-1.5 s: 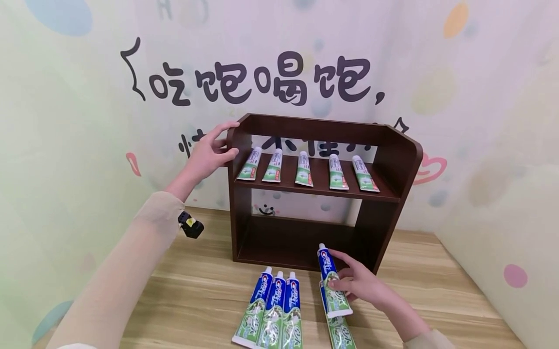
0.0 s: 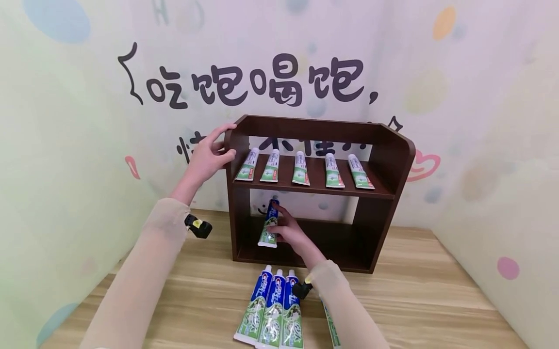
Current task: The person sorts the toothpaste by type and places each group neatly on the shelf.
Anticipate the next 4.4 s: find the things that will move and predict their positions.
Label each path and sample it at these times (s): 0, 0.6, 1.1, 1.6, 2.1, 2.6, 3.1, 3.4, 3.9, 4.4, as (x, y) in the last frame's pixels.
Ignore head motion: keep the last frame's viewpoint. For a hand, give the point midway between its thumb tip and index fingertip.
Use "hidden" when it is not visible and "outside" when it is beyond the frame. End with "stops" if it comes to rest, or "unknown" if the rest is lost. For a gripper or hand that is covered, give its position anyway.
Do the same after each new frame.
blue and green Crest toothpaste tube: (270, 223) (258, 233) (254, 237) (254, 236) stops
right hand: (270, 216) (257, 227) (253, 230) (252, 231) (252, 234) (252, 238) (251, 238) (251, 237) (250, 239) (249, 245)

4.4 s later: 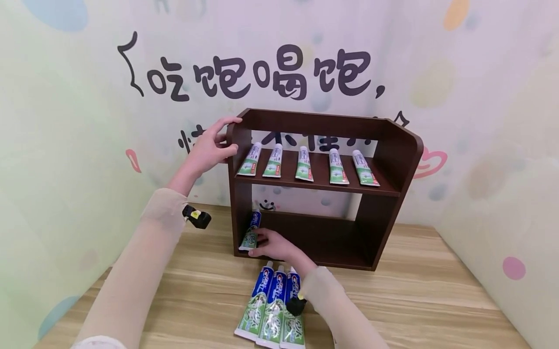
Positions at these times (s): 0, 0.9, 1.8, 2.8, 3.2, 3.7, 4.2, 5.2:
blue and green Crest toothpaste tube: (337, 304) (337, 304) (337, 304) (337, 304) (335, 306) (334, 307) (333, 307) (326, 292)
right hand: (251, 241) (280, 242) (306, 266) (324, 283) (325, 292) (322, 296) (319, 296) (321, 277)

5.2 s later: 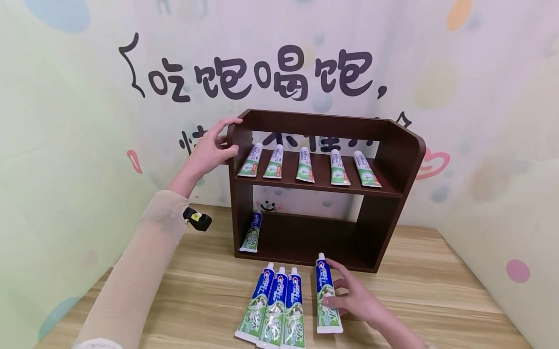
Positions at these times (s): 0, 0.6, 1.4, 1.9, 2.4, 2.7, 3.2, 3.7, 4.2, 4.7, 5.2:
blue and green Crest toothpaste tube: (326, 295) (317, 275) (305, 257) (293, 247) (282, 238) (278, 229) (276, 221) (277, 222) (276, 229) (273, 232) (273, 234)
right hand: (322, 279) (317, 260) (306, 247) (296, 237) (284, 230) (281, 221) (281, 214) (277, 215) (275, 224) (272, 229) (272, 232)

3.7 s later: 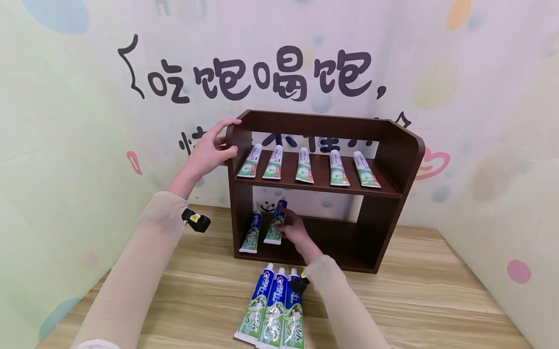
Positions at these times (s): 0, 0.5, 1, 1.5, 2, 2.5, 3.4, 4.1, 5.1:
blue and green Crest toothpaste tube: (277, 223) (276, 229) (273, 233) stops
right hand: (277, 215) (275, 224) (271, 230) (271, 233) (271, 233) (271, 234) (272, 234) (272, 235) (280, 242)

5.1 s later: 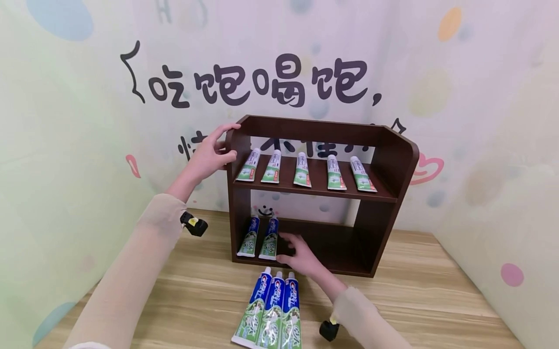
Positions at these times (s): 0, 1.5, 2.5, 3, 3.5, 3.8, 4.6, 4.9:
right hand: (278, 245) (281, 291) (289, 293) (287, 297) (285, 297) (287, 295) (293, 285) (294, 289)

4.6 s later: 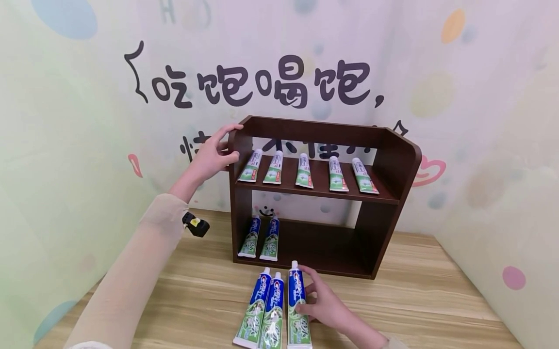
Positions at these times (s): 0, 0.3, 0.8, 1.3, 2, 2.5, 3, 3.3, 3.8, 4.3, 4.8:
blue and green Crest toothpaste tube: (298, 305) (296, 305) (298, 302) (297, 301) (299, 269) (294, 248) (297, 238) stops
right hand: (294, 286) (295, 290) (297, 289) (296, 289) (299, 261) (295, 240) (298, 232) (301, 231) (303, 232) stops

